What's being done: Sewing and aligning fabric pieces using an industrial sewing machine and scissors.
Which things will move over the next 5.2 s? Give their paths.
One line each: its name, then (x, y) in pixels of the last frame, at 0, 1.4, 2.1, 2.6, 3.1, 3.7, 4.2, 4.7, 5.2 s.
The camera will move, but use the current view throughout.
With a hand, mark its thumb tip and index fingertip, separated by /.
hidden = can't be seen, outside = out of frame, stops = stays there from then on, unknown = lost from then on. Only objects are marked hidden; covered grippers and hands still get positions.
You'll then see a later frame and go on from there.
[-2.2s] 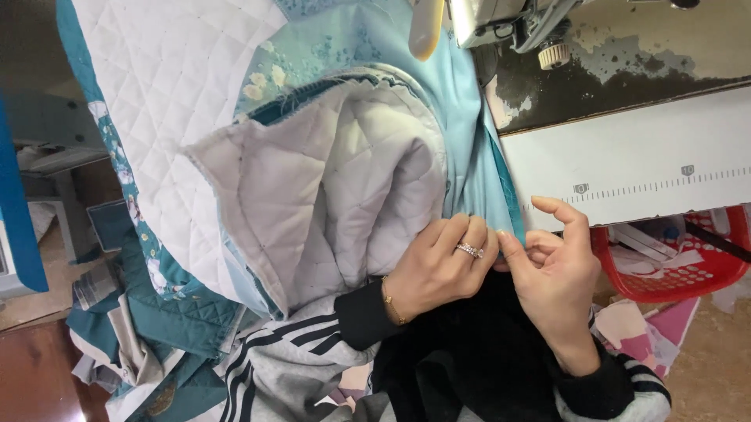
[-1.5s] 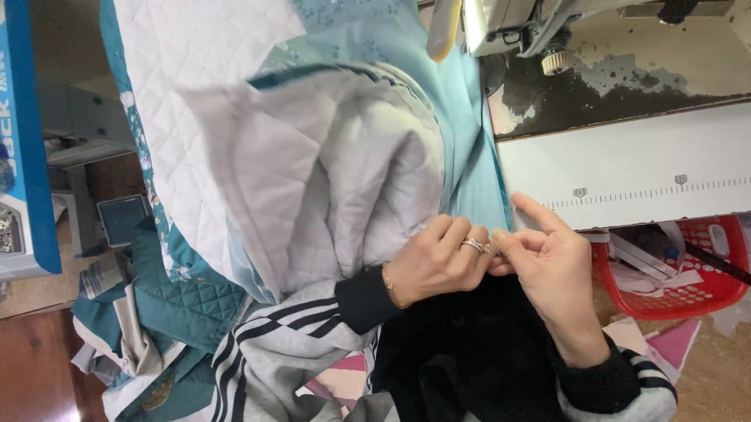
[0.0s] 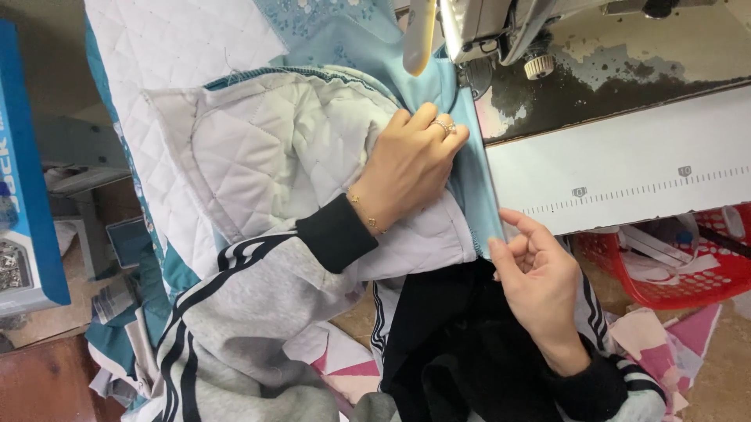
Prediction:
quilted blue floral jacket with white lining: (317, 147) (321, 144) (310, 122) (296, 89) (284, 85) (283, 97) (277, 115) (278, 114) (280, 101)
left hand: (446, 146)/(453, 137) (443, 52)/(435, 35) (416, 37)/(427, 3) unknown
right hand: (497, 240)/(502, 215) (499, 222)/(486, 225) (485, 189)/(475, 193) (455, 144)/(461, 141) (466, 114)/(458, 115) (481, 108)/(476, 103) (489, 124)/(472, 121) (479, 131)/(467, 124) (465, 145)/(459, 137)

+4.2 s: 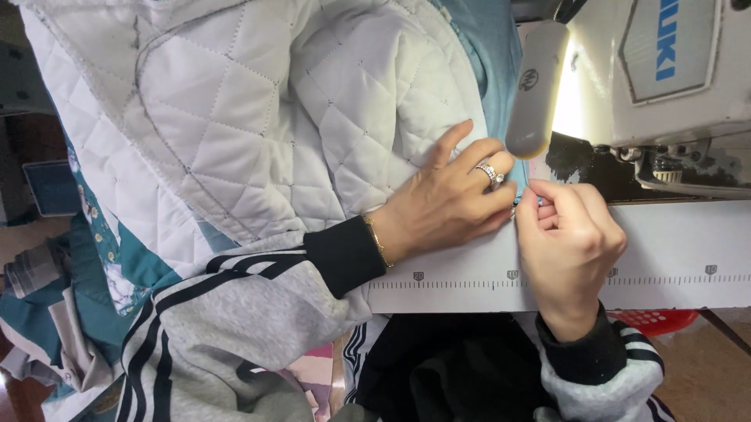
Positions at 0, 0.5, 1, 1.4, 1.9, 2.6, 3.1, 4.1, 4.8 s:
quilted blue floral jacket with white lining: (293, 129) (296, 130) (308, 124) (308, 127) (292, 122) (289, 122) (267, 219) (314, 331) (351, 302)
left hand: (515, 195)/(495, 193) (518, 188)/(503, 193) (518, 192)/(514, 194) (523, 191)/(500, 197) (478, 140)/(472, 174) (488, 103)/(485, 94) (353, 188)/(362, 231) (201, 359)/(184, 306) (479, 208)/(498, 170)
right hand: (546, 194)/(530, 189) (535, 200)/(525, 192) (521, 219)/(515, 207) (520, 215)/(517, 199) (523, 181)/(516, 171) (551, 201)/(545, 211) (555, 269)/(527, 271) (492, 356)/(469, 353) (507, 326)/(486, 337)

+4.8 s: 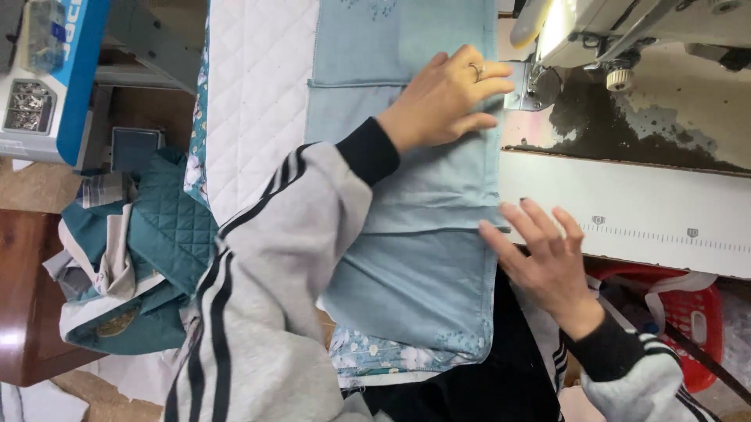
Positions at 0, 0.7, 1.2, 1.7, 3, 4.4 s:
quilted blue floral jacket with white lining: (375, 188) (382, 127) (412, 41) (409, 45) (403, 54) (403, 88)
left hand: (491, 128)/(508, 87) (465, 117)/(458, 65) outside (501, 1)/outside (516, 73)/(527, 63) outside
right hand: (502, 230)/(482, 225) (484, 212)/(474, 209) (533, 115)/(513, 105) (529, 122)/(514, 123) (559, 154)/(509, 140) (494, 267)/(483, 252)

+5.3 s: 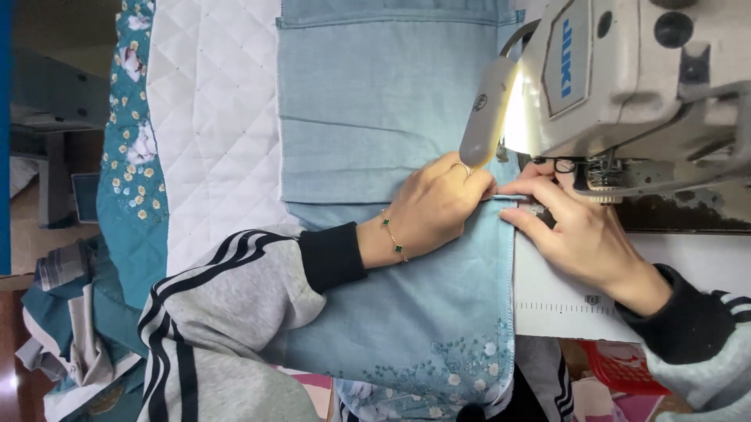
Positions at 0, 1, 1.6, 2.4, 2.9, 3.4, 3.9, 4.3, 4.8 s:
quilted blue floral jacket with white lining: (340, 176) (336, 185) (339, 177) (337, 148) (334, 146) (332, 150) (335, 144) (334, 138) (330, 166)
left hand: (461, 184)/(476, 194) (465, 180)/(487, 190) (510, 104)/(526, 63) (485, 57)/(496, 19) (471, 152)/(457, 171) (472, 144)/(472, 158) (487, 119)/(471, 85) (493, 117)/(471, 78) (446, 107)/(417, 20)
right hand: (509, 216)/(505, 189) (515, 199)/(523, 194) (490, 227)/(502, 200) (509, 212)/(518, 182) (502, 193)/(500, 158) (523, 197)/(526, 179) (492, 249)/(477, 239) (488, 239)/(475, 227) (495, 242)/(469, 232)

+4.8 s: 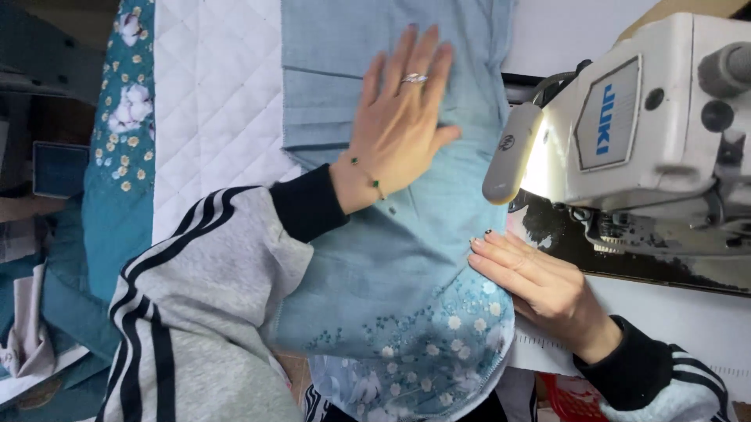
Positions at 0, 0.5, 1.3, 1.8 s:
quilted blue floral jacket with white lining: (340, 176) (308, 229) (296, 251) (266, 251)
left hand: (458, 134)/(446, 49) (280, 208)/(210, 185) outside outside
right hand: (496, 271)/(473, 259) (461, 319)/(476, 269) (361, 202)/(365, 194) (414, 263)/(407, 245)

